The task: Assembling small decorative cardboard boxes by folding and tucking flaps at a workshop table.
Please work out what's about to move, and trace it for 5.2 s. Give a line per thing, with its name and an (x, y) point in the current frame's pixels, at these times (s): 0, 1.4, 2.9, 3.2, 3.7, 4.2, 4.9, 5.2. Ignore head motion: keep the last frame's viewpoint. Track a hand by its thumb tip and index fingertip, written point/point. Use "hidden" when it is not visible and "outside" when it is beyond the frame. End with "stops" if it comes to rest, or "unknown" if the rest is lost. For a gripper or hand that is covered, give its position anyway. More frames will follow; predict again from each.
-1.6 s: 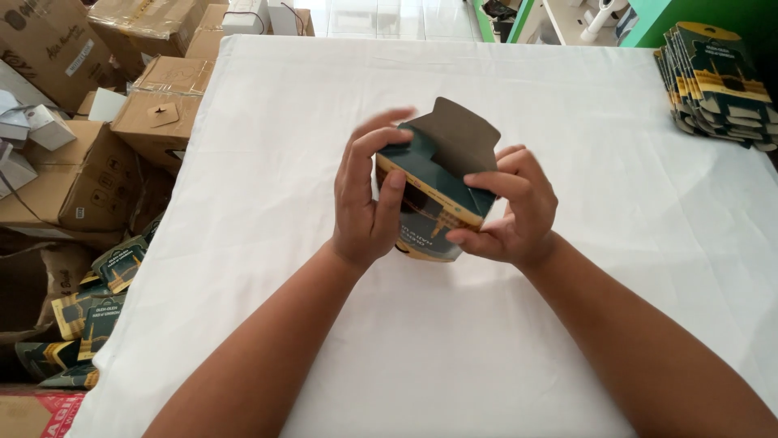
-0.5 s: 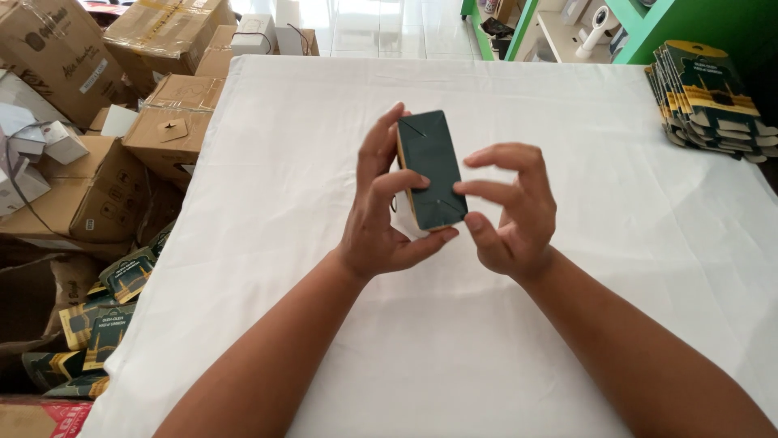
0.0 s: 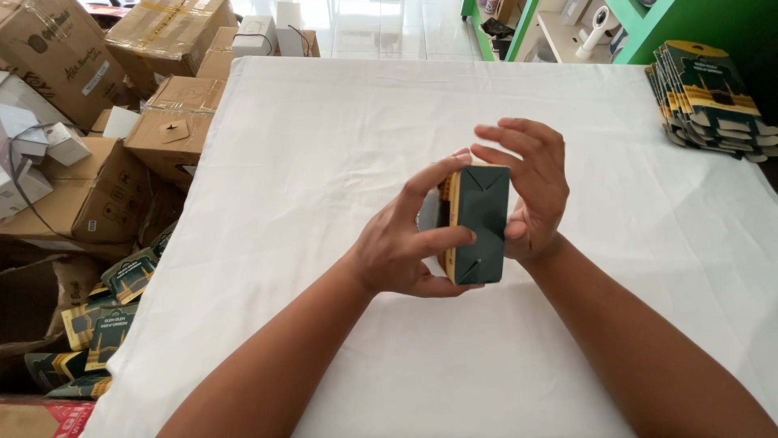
green and gold cardboard gift box: (468, 221) (435, 162) (422, 160) (442, 159) (442, 163) (461, 201) (456, 100) (474, 122)
left hand: (485, 285)/(481, 237) (455, 216)/(428, 198) (458, 201)/(418, 173) (431, 186)/(398, 125) (429, 196)/(410, 149) (422, 251)/(424, 213) (398, 165)/(356, 119) (430, 179)/(386, 134)
right hand: (511, 247)/(472, 148) (455, 179)/(468, 130) (421, 207)/(466, 136) (452, 187)/(487, 135) (462, 193)/(492, 171) (486, 236)/(488, 211) (488, 135)/(482, 120) (505, 133)/(528, 113)

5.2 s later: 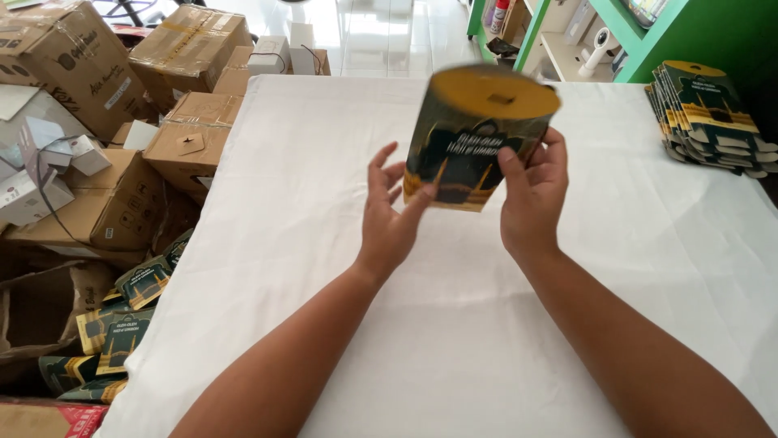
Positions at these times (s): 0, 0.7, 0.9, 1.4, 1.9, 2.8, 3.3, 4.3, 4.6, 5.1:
green and gold cardboard gift box: (477, 137) (439, 184) (447, 190) (444, 193) (431, 202) (435, 210) (437, 208) (432, 202) (444, 206) (443, 204)
left hand: (434, 191)/(393, 148) (452, 228)/(407, 156) (454, 233)/(414, 164) (454, 235)/(420, 164) (452, 224)/(385, 141) (423, 206)/(406, 185) (428, 209)/(400, 197) (439, 194)/(424, 169) (442, 192)/(423, 171) (430, 188)/(417, 175)
right hand: (506, 149)/(528, 130) (500, 177)/(478, 174) (519, 143)/(504, 134) (487, 185)/(458, 152) (469, 188)/(463, 172) (459, 210)/(464, 184) (454, 208)/(457, 193) (458, 201)/(497, 141) (470, 179)/(475, 167) (476, 180)/(463, 167)

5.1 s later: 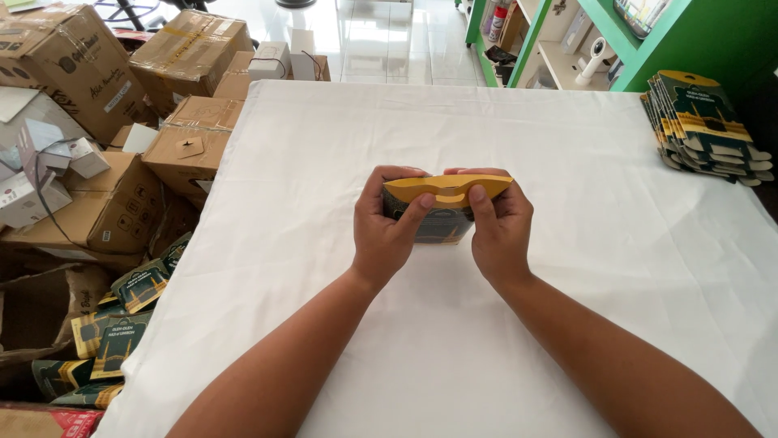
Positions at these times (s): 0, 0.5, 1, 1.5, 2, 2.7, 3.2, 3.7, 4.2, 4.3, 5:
green and gold cardboard gift box: (442, 208) (442, 212) (444, 211) (448, 204) (450, 201) (442, 209) (432, 208) (442, 213) (432, 214) (430, 213) (464, 224)
left hand: (430, 193)/(417, 179) (423, 190)/(423, 183) (428, 185)/(422, 179) (433, 192)/(427, 186) (424, 190)/(430, 184) (436, 187)/(421, 191) (379, 174)/(402, 169) (452, 222)/(429, 192) (456, 226)/(434, 193) (453, 224)/(434, 194) (466, 241)/(447, 212)
right hand: (475, 185)/(463, 172) (481, 184)/(475, 179) (475, 187)/(477, 184) (496, 188)/(479, 170) (511, 185)/(463, 175) (460, 193)/(453, 187) (475, 184)/(443, 188) (475, 162)/(475, 146) (449, 204)/(466, 210) (446, 203)/(463, 210) (499, 164)/(535, 124)

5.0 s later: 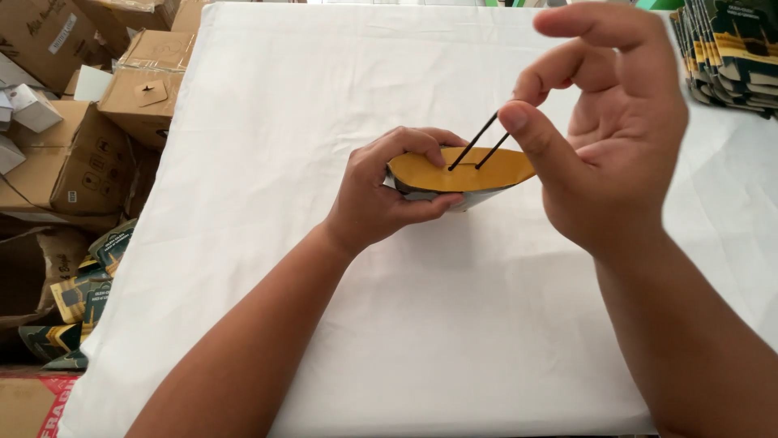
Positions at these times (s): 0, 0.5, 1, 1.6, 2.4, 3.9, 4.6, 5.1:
green and gold cardboard gift box: (459, 178) (420, 136) (423, 125) (415, 121) (16, 212) hidden hidden hidden
green and gold cardboard gift box: (742, 43) (742, 43) (742, 43) (742, 43) (742, 43) (742, 43) (742, 43) (771, 17)
left hand: (461, 197)/(438, 163) (387, 117)/(349, 72) (390, 115)/(361, 108) (398, 132)/(406, 134) outside (404, 200)/(412, 179) (413, 191)/(415, 175) (414, 187)/(418, 176)
right hand: (507, 97)/(560, 36) (443, 134)/(443, 94) (484, 110)/(455, 102) (420, 165)/(411, 151) (414, 201)/(407, 189) (556, 93)/(561, 93) (711, 67)/(715, 76) (737, 52)/(743, 58)

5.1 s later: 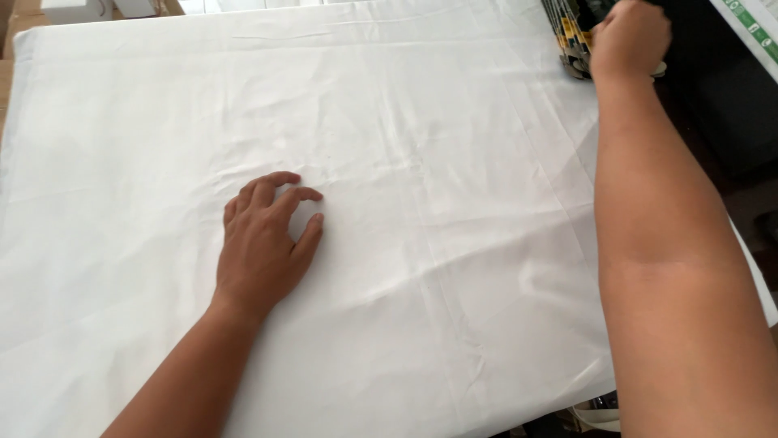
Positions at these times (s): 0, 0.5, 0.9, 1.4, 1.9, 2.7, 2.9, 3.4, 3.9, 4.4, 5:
green and gold cardboard gift box: (602, 22) (261, 141) (261, 185) (300, 215) (259, 153) (285, 188) (275, 190) (280, 187) (297, 203) (306, 216) (296, 220)
left hand: (315, 219)/(318, 203) (231, 183)/(274, 169) (247, 184)/(210, 145) (180, 205)/(255, 189) (213, 197)/(229, 206) (277, 221)/(236, 156) (336, 241)/(238, 148) (327, 230)/(223, 159) (293, 255)/(207, 194) (238, 254)/(266, 223) (213, 230)/(240, 206)
right hand: (602, 25)/(608, 30) (387, 127)/(392, 118) (346, 164)/(338, 168) (336, 183)/(337, 157) (356, 162)/(354, 166) (338, 203)/(343, 130) (338, 227)/(342, 139) (315, 235)/(363, 188) (322, 230)/(327, 177) (317, 236)/(294, 211) (365, 222)/(361, 192)

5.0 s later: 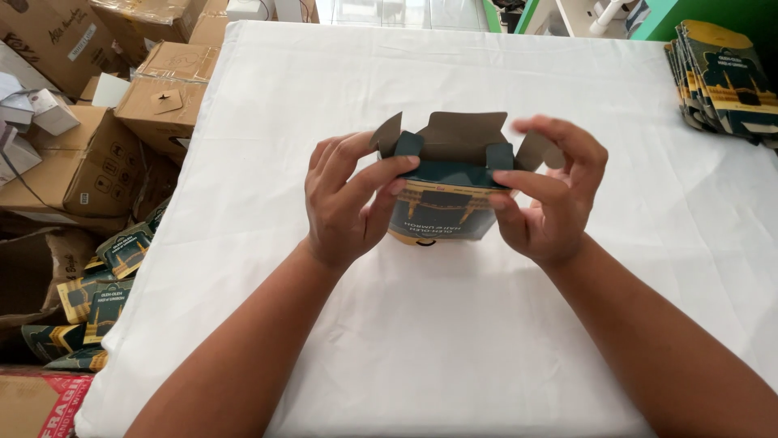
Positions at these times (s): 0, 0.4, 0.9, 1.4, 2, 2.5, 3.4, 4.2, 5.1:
green and gold cardboard gift box: (447, 183) (457, 184) (449, 177) (456, 177) (454, 175) (434, 172) (465, 184) (465, 178) (456, 180)
left hand: (391, 174)/(410, 162) (442, 200)/(450, 164) (458, 232)/(453, 194) (460, 230)/(441, 195) (450, 228)/(443, 204) (380, 162)/(353, 91) (466, 271)/(471, 204) (460, 227)/(465, 187) (455, 220)/(453, 191)
right hand: (506, 195)/(503, 173) (470, 231)/(523, 210) (470, 224)/(479, 192) (474, 215)/(478, 180) (468, 223)/(472, 200) (463, 203)/(495, 173) (475, 212)/(476, 201) (481, 197)/(528, 160) (466, 214)/(473, 199)

